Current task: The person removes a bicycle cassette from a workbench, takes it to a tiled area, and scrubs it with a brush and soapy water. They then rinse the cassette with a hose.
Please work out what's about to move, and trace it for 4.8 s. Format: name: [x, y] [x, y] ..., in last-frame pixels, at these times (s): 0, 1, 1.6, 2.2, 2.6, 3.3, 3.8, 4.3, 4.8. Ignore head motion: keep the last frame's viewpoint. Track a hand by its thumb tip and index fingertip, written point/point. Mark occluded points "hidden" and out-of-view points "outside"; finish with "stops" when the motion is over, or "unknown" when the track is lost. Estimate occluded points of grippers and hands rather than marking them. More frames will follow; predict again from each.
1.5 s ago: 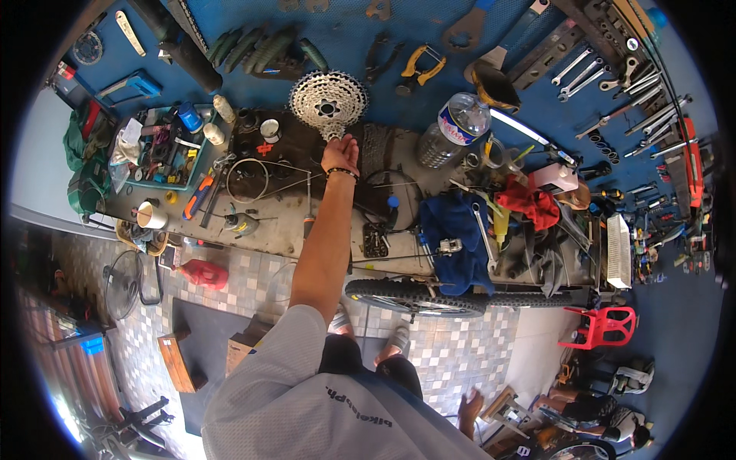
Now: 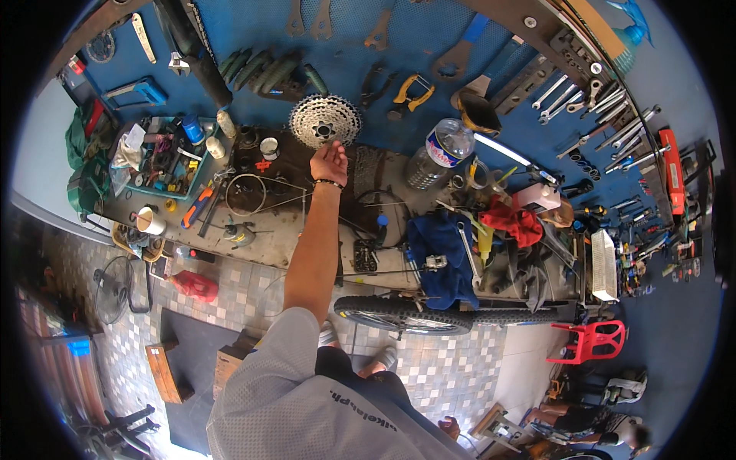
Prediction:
silver bicycle cassette: [324, 123] [329, 125] [329, 123] [328, 142] [326, 165] [337, 185] [324, 131] [478, 362] outside
left hand: [322, 145]/[334, 141] [315, 139]/[322, 137] [328, 145]/[338, 143] [337, 155]/[340, 157] [332, 175]/[339, 175] [310, 168]/[308, 175] [307, 139]/[314, 161] [483, 349]/[471, 367] outside
right hand: [438, 422]/[446, 417] [433, 430]/[441, 427] [435, 432]/[444, 428] [432, 432]/[439, 429] [432, 430]/[439, 426] [424, 429]/[431, 426] [403, 425]/[409, 423] [412, 434]/[415, 434] [396, 459]/[392, 458]

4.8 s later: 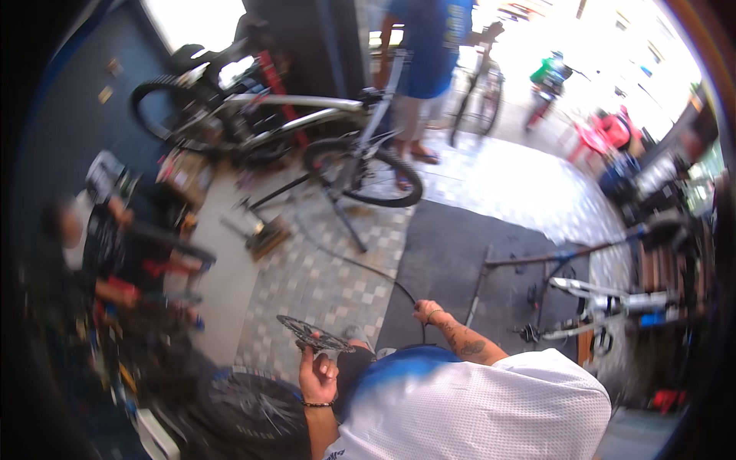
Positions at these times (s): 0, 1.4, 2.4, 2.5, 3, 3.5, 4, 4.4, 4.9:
silver bicycle cassette: [315, 335] [565, 154] [678, 233] [679, 244] [690, 311] [676, 367] [688, 365] hidden hidden
left hand: [304, 350]/[316, 337] [560, 142]/[563, 153] [679, 229]/[676, 225] [679, 237]/[676, 233] [693, 309]/[691, 312] [678, 364]/[676, 364] [690, 359]/[687, 366] unknown
right hand: [413, 315]/[415, 309] [514, 259]/[510, 264] [610, 274]/[605, 276] [609, 280]/[605, 282] [606, 231]/[606, 229] [619, 380]/[616, 382] [637, 401]/[635, 402] [642, 408]/[641, 409] [670, 381]/[668, 382]

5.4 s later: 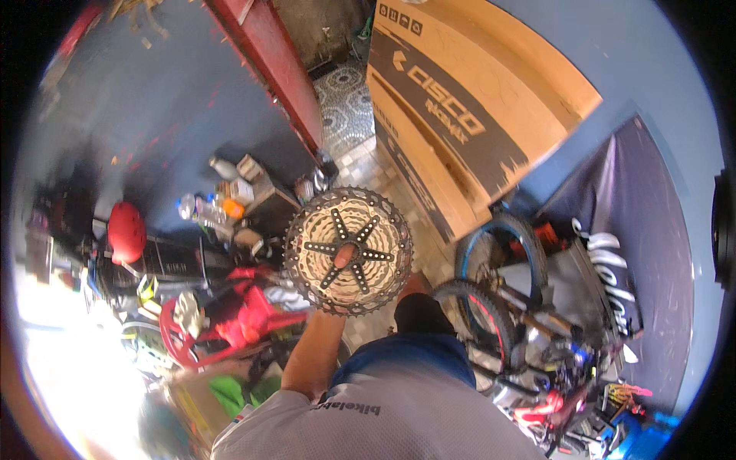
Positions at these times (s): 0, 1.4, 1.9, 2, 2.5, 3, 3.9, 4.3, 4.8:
silver bicycle cassette: [348, 252] [296, 31] [298, 30] [295, 28] [277, 20] [186, 77] [119, 227] [94, 296] [106, 351]
left hand: [337, 234]/[360, 233] [288, 31]/[297, 30] [288, 23]/[295, 21] [286, 22]/[293, 19] [263, 22]/[272, 19] [183, 84]/[185, 72] [120, 235]/[120, 224] [92, 304]/[92, 301] [105, 356]/[102, 349]
right hand: [467, 367]/[466, 372] [314, 20]/[315, 14] [310, 23]/[310, 19] [306, 22]/[306, 17] [298, 0]/outside [251, 32]/[245, 33] [196, 137]/[200, 135] [110, 221]/[112, 221] [85, 314]/[87, 313]

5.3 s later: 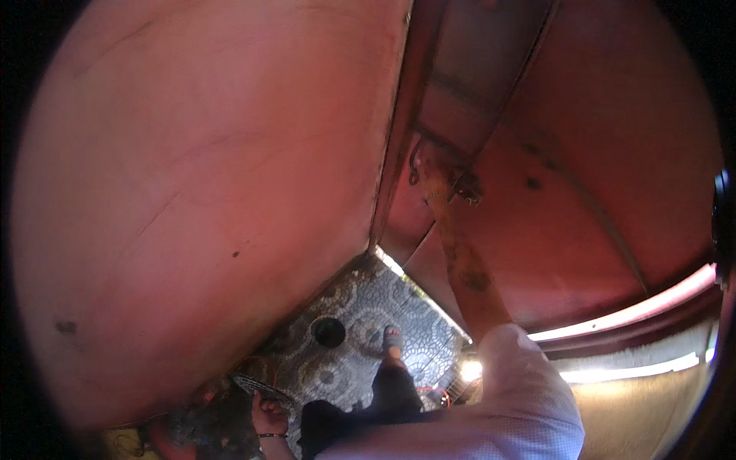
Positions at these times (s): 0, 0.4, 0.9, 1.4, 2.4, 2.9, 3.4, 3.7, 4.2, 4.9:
silver bicycle cassette: [265, 391] [274, 385] [320, 365] [348, 323] [353, 314] stops
red metal door: [546, 172] [496, 193] [500, 235] [483, 284] stops
green bucket with yellow label: [329, 332] [329, 332] [329, 332] [329, 332] [306, 344] [306, 346] [325, 334] [315, 329] [306, 327] [316, 325]
left hand: [244, 399]/[251, 407] [257, 388]/[271, 397] [311, 365]/[315, 372] [356, 327]/[348, 326] [309, 344]/[303, 342] [312, 338]/[311, 340] [330, 323]/[332, 324] [320, 320]/[321, 321] [308, 323]/[303, 323] [318, 323]/[315, 319]
right hand: [402, 164]/[409, 164] [385, 162]/[385, 165] [402, 219]/[405, 218] [382, 332]/[385, 328] [350, 316]/[350, 309] [357, 317]/[357, 313] [355, 318]/[356, 314] [367, 319]/[370, 315] [375, 318]/[381, 315] [358, 318]/[372, 306]

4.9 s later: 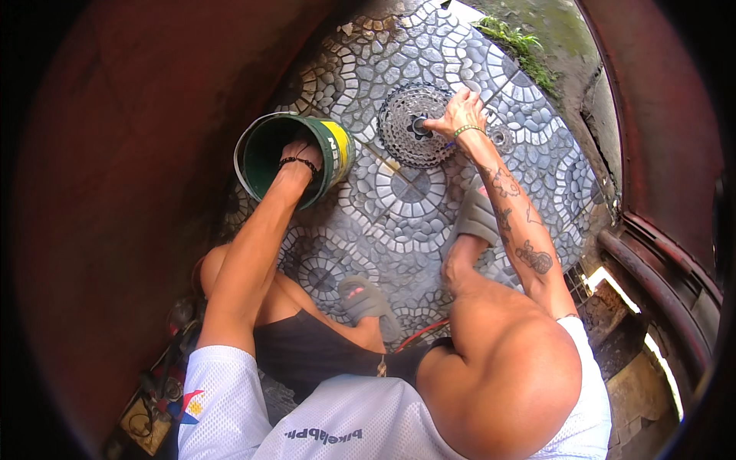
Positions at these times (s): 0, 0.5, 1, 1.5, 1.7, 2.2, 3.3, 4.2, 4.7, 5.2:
silver bicycle cassette: [420, 125] [426, 144] [431, 148] [431, 130] [434, 127] [445, 133] [426, 133] [443, 145] [444, 140] [438, 138]
red scrub brush: hidden [289, 141] [425, 95] [436, 145] [447, 110] [426, 175] hidden [292, 155] [407, 122] [413, 108]
left hand: [319, 145]/[316, 136] [305, 146]/[285, 139] [439, 116]/[417, 79] [448, 153]/[429, 118] [457, 140]/[446, 105] [434, 186]/[430, 156] [299, 170]/[299, 155] [313, 158]/[303, 136] [410, 142]/[413, 134] [420, 121]/[401, 98]
right hand: [423, 122]/[460, 94] [444, 136]/[449, 131] [460, 120]/[437, 116] [469, 119]/[450, 116] [475, 118]/[452, 111] [487, 120]/[465, 111] [464, 130]/[444, 118] [478, 143]/[461, 133] [465, 147]/[456, 140] [461, 139]/[445, 131]

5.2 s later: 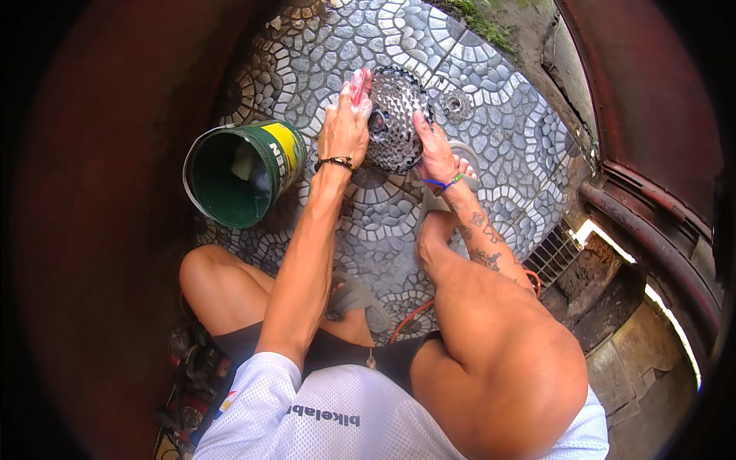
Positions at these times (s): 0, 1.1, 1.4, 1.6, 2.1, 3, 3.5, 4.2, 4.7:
silver bicycle cassette: [393, 118] [412, 101] [407, 108] [395, 119] [406, 115] [409, 120] [401, 125] [394, 119] [415, 117]
red scrub brush: [360, 92] [433, 132] [398, 110] [377, 82] [425, 127] [401, 137] [374, 104] [299, 141] [257, 167]
left hand: [370, 104]/[346, 84] [436, 152]/[432, 118] [409, 129]/[390, 95] [376, 94]/[363, 72] [430, 147]/[419, 114] [413, 157]/[395, 129] [386, 117]/[363, 92] [293, 160]/[289, 150] [256, 179]/[237, 164]
right hand: [416, 115]/[399, 110] [465, 102]/[419, 105] [440, 101]/[406, 90] [446, 105]/[402, 99] [451, 102]/[420, 107] [445, 108]/[409, 104] [420, 108]/[384, 109] [444, 100]/[402, 97] [446, 94]/[411, 95]

